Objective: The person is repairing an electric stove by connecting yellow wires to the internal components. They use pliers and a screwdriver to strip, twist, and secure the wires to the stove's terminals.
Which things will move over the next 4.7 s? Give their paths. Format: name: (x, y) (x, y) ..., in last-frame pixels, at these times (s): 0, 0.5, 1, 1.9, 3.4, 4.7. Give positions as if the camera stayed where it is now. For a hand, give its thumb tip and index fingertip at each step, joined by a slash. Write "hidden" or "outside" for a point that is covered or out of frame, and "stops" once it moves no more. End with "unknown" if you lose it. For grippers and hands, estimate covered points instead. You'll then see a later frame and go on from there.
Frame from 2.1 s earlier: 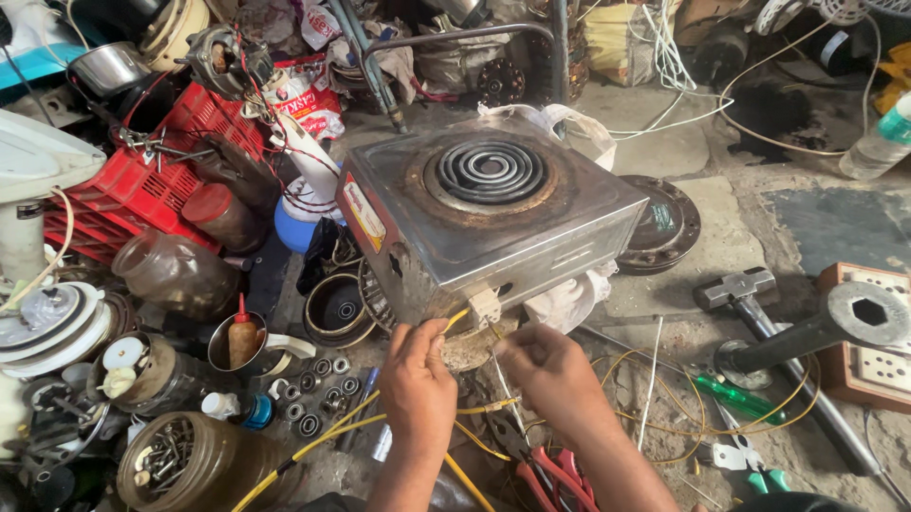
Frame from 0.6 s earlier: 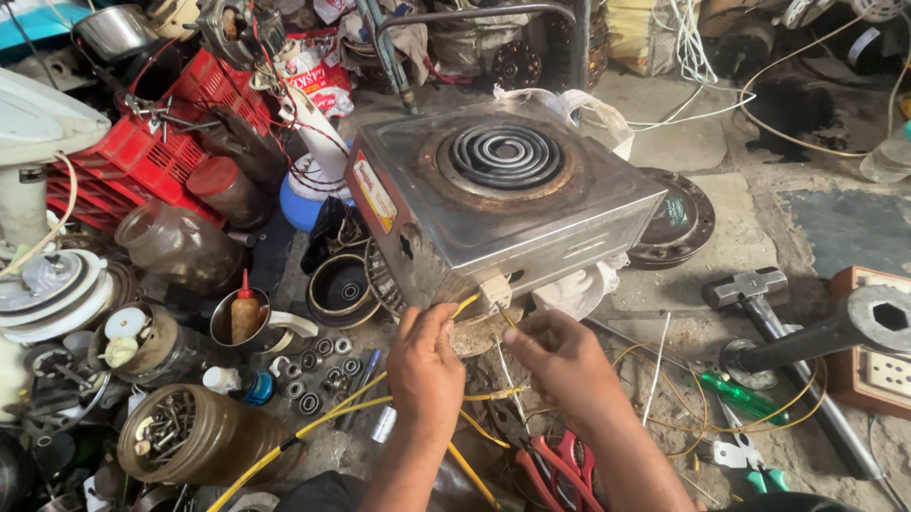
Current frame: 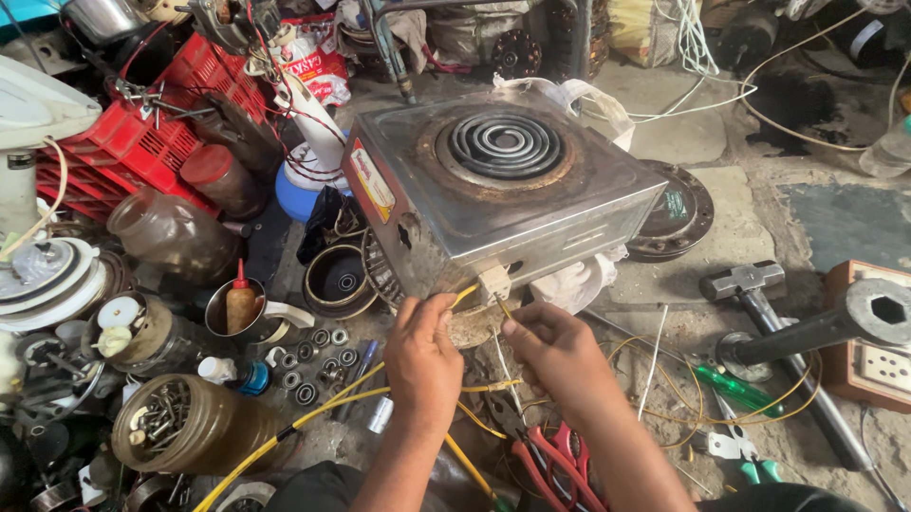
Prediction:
yellow screwdriver: (507, 313) (509, 312) (511, 309) (510, 310) (506, 313) (532, 337)

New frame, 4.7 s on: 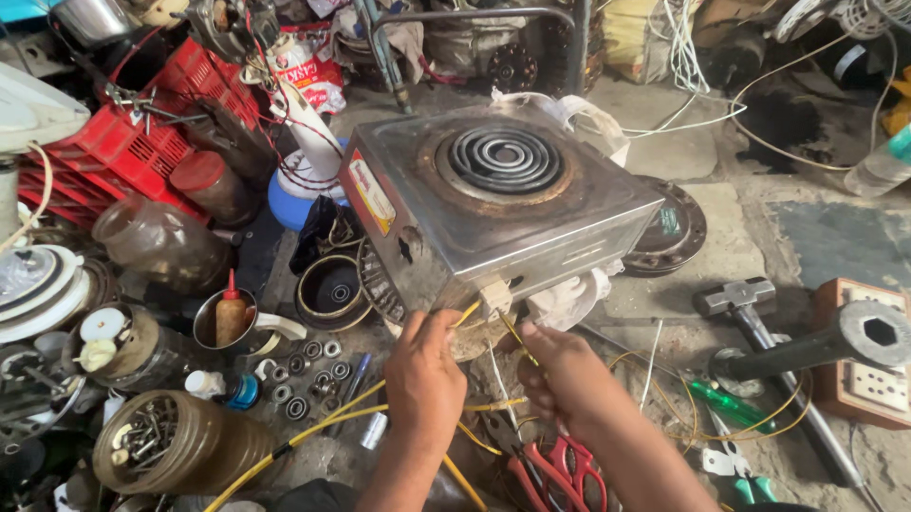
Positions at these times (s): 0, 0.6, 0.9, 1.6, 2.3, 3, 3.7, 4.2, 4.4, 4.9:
yellow screwdriver: (527, 353) (535, 359) (508, 327) (502, 327) (490, 363) (479, 360) (464, 372) (460, 374) (481, 375) (510, 361)
yellow power cord: (325, 421) (319, 425) (322, 423) (321, 424) (331, 451) (316, 444) (316, 433) (320, 434) (320, 433) (318, 448)
left hand: (445, 337)/(453, 318) (443, 342)/(454, 315) (441, 339)/(451, 314) (441, 337)/(450, 314) (442, 376)/(431, 323) (431, 367)/(422, 356) (421, 372)/(425, 347) (427, 361)/(426, 347) (428, 365)/(425, 354) (459, 342)/(433, 272)
right hand: (520, 332)/(502, 349) (528, 327)/(515, 355) (510, 333)/(519, 330) (505, 342)/(512, 346) (466, 362)/(461, 363) (468, 327)/(468, 337) (477, 316)/(471, 328) (476, 316)/(469, 327) (490, 346)/(478, 344) (506, 369)/(512, 344)

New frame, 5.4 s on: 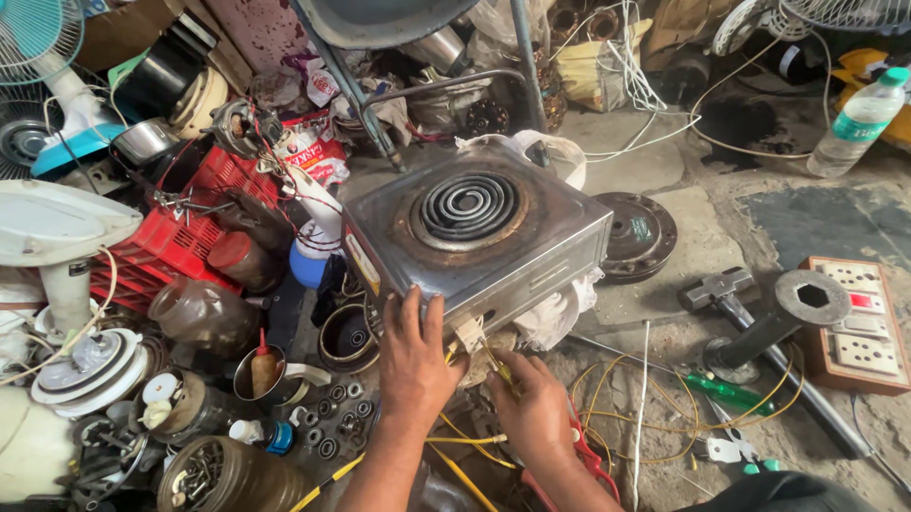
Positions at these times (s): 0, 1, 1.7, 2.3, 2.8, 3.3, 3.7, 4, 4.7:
yellow screwdriver: (505, 375) (502, 380) (489, 363) (513, 397) (496, 379) (490, 368) stops
right hand: (491, 379)/(498, 352) (490, 380)/(495, 354) (492, 377)/(500, 369) (502, 362)/(483, 374) (498, 382)/(498, 362) (495, 380)/(494, 364) (488, 377)/(488, 362) (492, 378)/(491, 360) (491, 369)/(486, 359)

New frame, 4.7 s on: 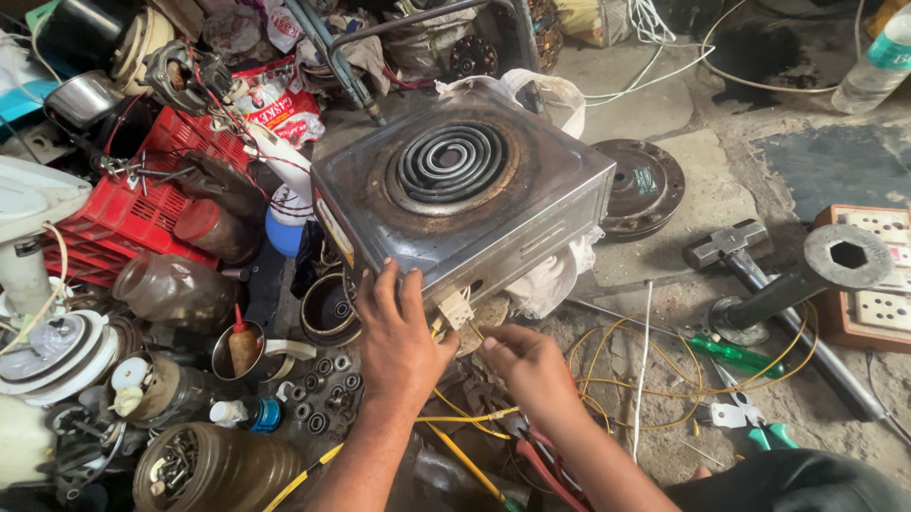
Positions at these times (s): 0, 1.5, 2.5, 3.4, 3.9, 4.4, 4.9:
yellow screwdriver: (480, 338) (461, 349) (471, 374) (475, 384) (477, 384) (472, 377) (469, 351)
left hand: (457, 331)/(414, 268) (445, 331)/(407, 272) (447, 333)/(406, 272) (445, 332)/(407, 271) (449, 330)/(423, 266) (448, 306)/(461, 289) (444, 338)/(459, 298)
right hand: (486, 340)/(482, 329) (466, 362)/(468, 359) (477, 362)/(459, 366) (480, 358)/(468, 371) (483, 360)/(465, 366) (476, 365)/(467, 366) (468, 352)/(467, 349)

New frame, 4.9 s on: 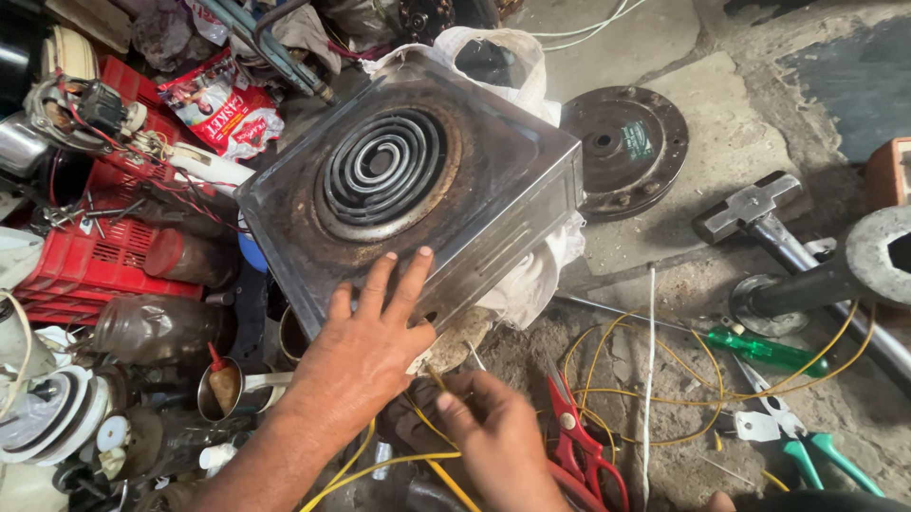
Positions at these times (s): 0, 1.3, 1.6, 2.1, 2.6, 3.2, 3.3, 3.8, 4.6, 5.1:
yellow screwdriver: (441, 387) (464, 408) (449, 380) (468, 393) (478, 400) (451, 380) (451, 380) (454, 378) (472, 403) (453, 349)
left hand: (407, 379)/(418, 330) (405, 348)/(416, 330) (409, 348)/(416, 330) (414, 344)/(416, 333) (416, 346)/(419, 333) (412, 349)/(416, 333) (413, 347)/(416, 332) (414, 349)/(417, 334) (416, 345)/(419, 330) (413, 373)/(433, 308)
right hand: (437, 391)/(440, 383) (454, 382)/(450, 396) (454, 387)/(460, 398) (464, 368)/(450, 400) (453, 379)/(458, 398) (445, 385)/(448, 397) (447, 397)/(458, 382) (452, 377)/(449, 395) (445, 373)/(440, 399) (456, 356)/(454, 343)

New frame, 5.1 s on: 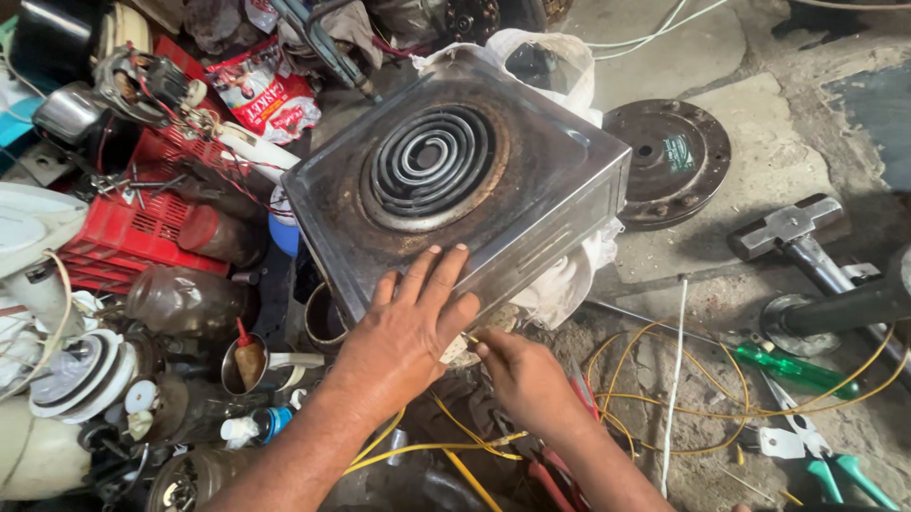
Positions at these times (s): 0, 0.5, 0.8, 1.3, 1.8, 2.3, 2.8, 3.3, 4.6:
yellow screwdriver: (475, 343) (519, 311) (514, 311) (516, 329) (471, 335) (441, 447) (504, 510) outside outside
red-handled pliers: (545, 469) (545, 469) (545, 469) (545, 469) (545, 469) (545, 469) (545, 469) (555, 473) (531, 455)
left hand: (440, 362)/(465, 299) (442, 365)/(467, 293) (443, 362)/(462, 294) (444, 361)/(460, 295) (444, 358)/(460, 291) (487, 320)/(493, 313) (494, 309)/(502, 307) (498, 310)/(513, 293) (502, 289)/(522, 282)
right hand: (481, 348)/(478, 336) (489, 326)/(481, 318) (467, 321)/(468, 337) (464, 320)/(470, 337) (497, 346)/(496, 324) (506, 332)/(502, 340) (594, 385)/(617, 351) (575, 456)/(591, 436) (583, 505)/(572, 427)

